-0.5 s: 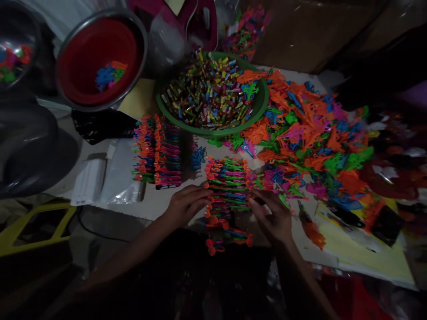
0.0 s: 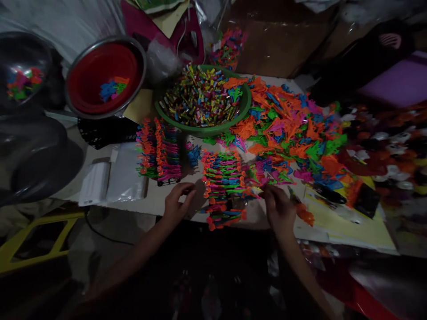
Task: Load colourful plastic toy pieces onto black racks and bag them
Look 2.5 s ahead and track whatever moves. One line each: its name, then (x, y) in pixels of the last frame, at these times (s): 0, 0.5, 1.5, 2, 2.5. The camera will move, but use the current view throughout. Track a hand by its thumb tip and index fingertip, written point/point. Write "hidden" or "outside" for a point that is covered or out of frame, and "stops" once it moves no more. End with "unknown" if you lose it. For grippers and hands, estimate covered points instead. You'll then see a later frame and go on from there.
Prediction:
left hand: (197, 194)/(198, 186) (202, 205)/(205, 198) (209, 201)/(214, 193) (210, 201)/(219, 190) (207, 201)/(212, 185)
right hand: (261, 193)/(257, 186) (261, 203)/(257, 193) (240, 201)/(236, 199) unknown

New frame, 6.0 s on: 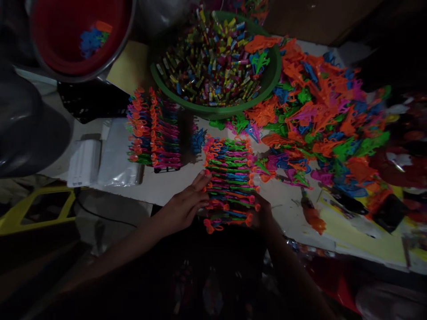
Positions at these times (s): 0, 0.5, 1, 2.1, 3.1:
bunch of pink and orange toy pieces: hidden hidden hidden (209, 217) (195, 205)
bunch of pink and green toy pieces: (288, 176) (288, 176) (288, 176) (284, 186) (298, 232)
left hand: (204, 203)/(212, 201) (202, 205)/(204, 192) (200, 209)/(209, 204) (204, 210)/(208, 206) (201, 210)/(202, 204)

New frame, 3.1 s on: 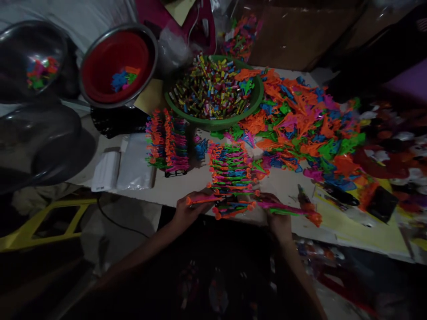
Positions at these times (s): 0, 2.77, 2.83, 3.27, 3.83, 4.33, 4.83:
black rack loaded with colourful toy pieces: (231, 179) (232, 176) (232, 177) (234, 177) (230, 177) (229, 173) (231, 169)
left hand: (208, 203)/(208, 199) (216, 198)/(214, 200) (216, 198)/(215, 199) (216, 198)/(215, 199) (217, 195)/(214, 197) (217, 193)/(216, 190) (202, 186)/(204, 183)

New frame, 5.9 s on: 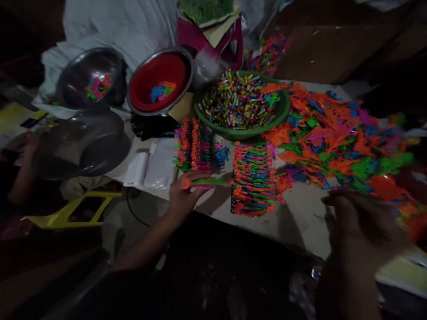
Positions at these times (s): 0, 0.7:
bunch of green and pink toy pieces with orange tips: (206, 183) (226, 202)
left hand: (216, 185)/(214, 180) (229, 202)/(229, 200)
right hand: (331, 201)/(332, 189) (269, 213)/(267, 213)

